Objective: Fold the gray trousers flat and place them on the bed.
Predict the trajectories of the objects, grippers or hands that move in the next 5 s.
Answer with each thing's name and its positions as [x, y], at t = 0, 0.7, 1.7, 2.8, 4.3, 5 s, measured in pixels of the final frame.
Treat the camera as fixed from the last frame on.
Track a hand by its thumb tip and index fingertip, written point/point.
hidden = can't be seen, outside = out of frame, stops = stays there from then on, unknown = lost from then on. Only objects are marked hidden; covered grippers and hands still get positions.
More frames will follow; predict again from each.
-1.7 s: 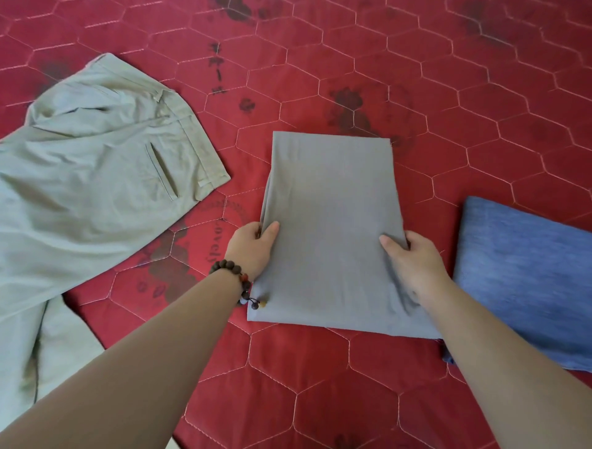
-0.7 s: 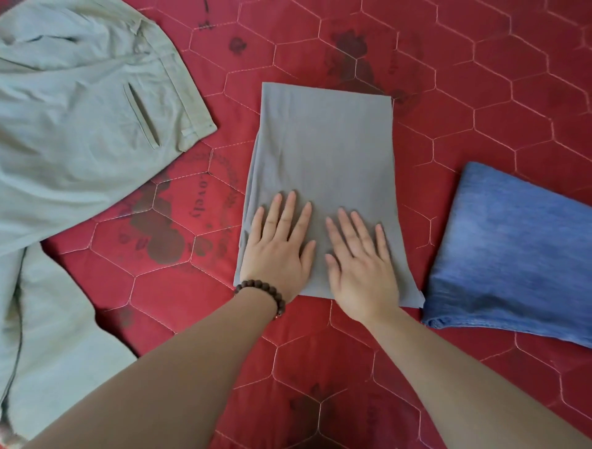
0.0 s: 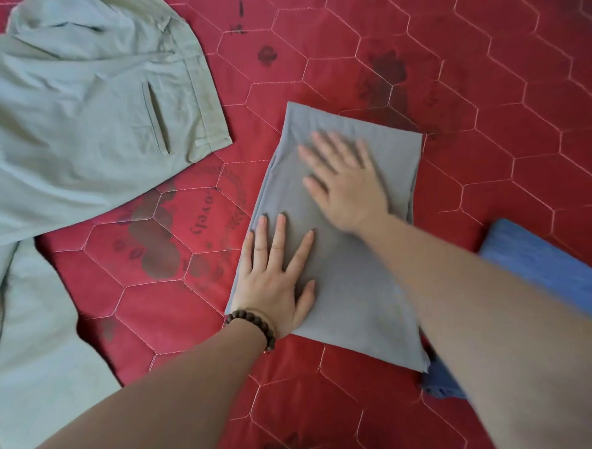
gray trousers: [335, 245] [310, 281] [374, 243] stops
folded blue jeans: [536, 268] [536, 268] outside [336, 304] [474, 276] [474, 276]
left hand: [310, 279]/[305, 231] [281, 255]/[295, 216] [506, 330]/[501, 285] [250, 282]/[243, 245] [475, 275]/[469, 222] [427, 323]/[409, 264]
right hand: [310, 178]/[306, 148] [386, 233]/[418, 208] outside [421, 299]/[451, 252] [455, 290]/[469, 246] [493, 314]/[528, 272]

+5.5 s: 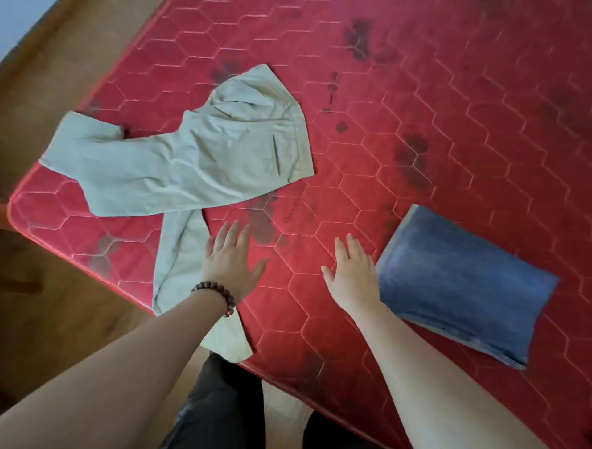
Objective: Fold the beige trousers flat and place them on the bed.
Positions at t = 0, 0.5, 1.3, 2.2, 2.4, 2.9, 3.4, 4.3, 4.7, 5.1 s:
beige trousers: [204, 167] [204, 167] [177, 181] hidden hidden hidden hidden hidden hidden hidden
left hand: [266, 254]/[246, 221] [229, 201]/[219, 168] [206, 224]/[208, 186] unknown
right hand: [323, 262]/[339, 233] [262, 202]/[269, 170] [225, 204]/[218, 201] unknown

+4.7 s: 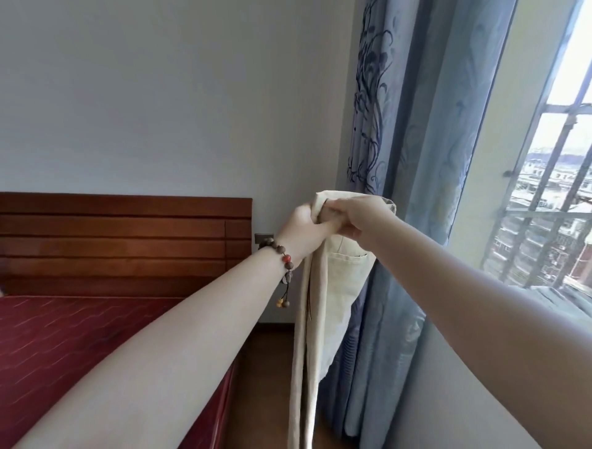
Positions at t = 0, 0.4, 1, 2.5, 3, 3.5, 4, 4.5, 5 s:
beige trousers: [328, 301] [315, 333] [298, 330] [292, 306] [272, 291] [253, 288] [276, 302] [260, 312] [256, 334]
left hand: [345, 216]/[337, 216] [303, 220]/[307, 221] [287, 220]/[282, 229] [267, 187]/[259, 194] [243, 156]/[238, 165] [163, 156]/[165, 157] [214, 174]/[216, 172] [198, 207]/[200, 200] [199, 297]/[198, 279]
right hand: [328, 203]/[333, 207] [331, 235]/[343, 223] [320, 222]/[346, 212] [330, 253]/[332, 246] [316, 299]/[319, 302] [326, 287]/[317, 279] [307, 273]/[306, 260] [294, 212]/[291, 205] [282, 230]/[271, 213]

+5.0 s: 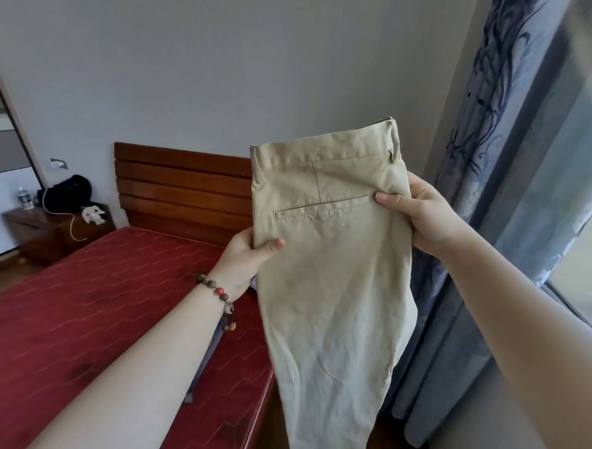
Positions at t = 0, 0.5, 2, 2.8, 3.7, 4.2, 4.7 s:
beige trousers: [335, 292] [262, 327] outside outside outside outside outside
left hand: [290, 245]/[285, 232] [174, 255]/[170, 237] outside outside outside outside outside
right hand: [376, 195]/[366, 177] [277, 224]/[255, 211] [52, 411]/[56, 394] [42, 428]/[65, 410] outside outside outside

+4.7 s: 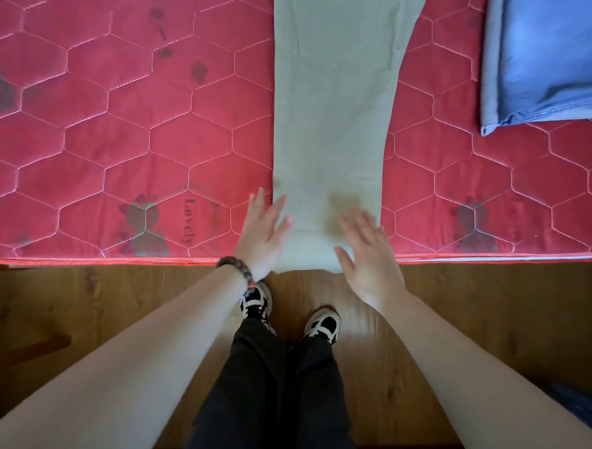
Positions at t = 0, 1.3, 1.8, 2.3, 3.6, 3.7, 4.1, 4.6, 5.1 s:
beige trousers: [333, 111] [333, 114] [331, 108] [339, 96] [339, 96] [339, 96] [339, 96] [361, 64] [358, 65]
left hand: [293, 212]/[286, 192] [286, 243]/[281, 240] [279, 227]/[266, 230] [323, 170]/[322, 135] outside outside outside [313, 2]/outside [313, 2]/outside
right hand: [338, 245]/[342, 212] [371, 246]/[371, 253] [380, 243]/[391, 236] [326, 181]/[334, 151] outside outside outside outside outside

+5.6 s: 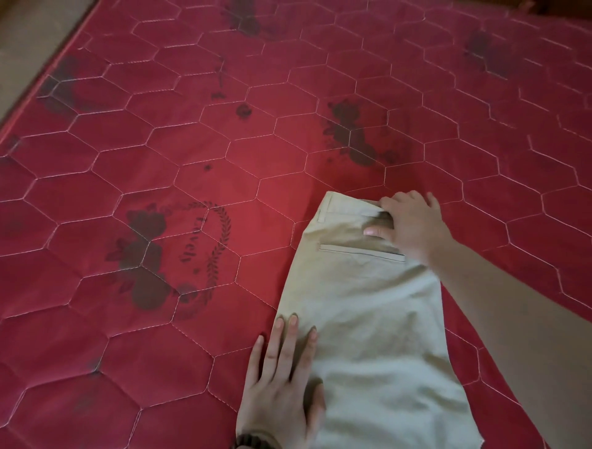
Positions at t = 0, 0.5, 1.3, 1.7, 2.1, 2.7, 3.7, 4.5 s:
beige trousers: [370, 343] [352, 345] [356, 328] [365, 328] [348, 331] [338, 342] [342, 381] [352, 384]
left hand: [316, 393]/[308, 330] [321, 403]/[315, 337] [335, 237]/[333, 239] [338, 241]/[334, 245] [329, 232]/[328, 238] [322, 233]/[324, 239] [304, 341]/[294, 328] outside
right hand: [364, 228]/[380, 219] [381, 245]/[375, 218] [374, 226]/[396, 224] [384, 221]/[400, 220] [342, 243]/[352, 214] [343, 308]/[358, 265] [335, 414]/[357, 362] outside

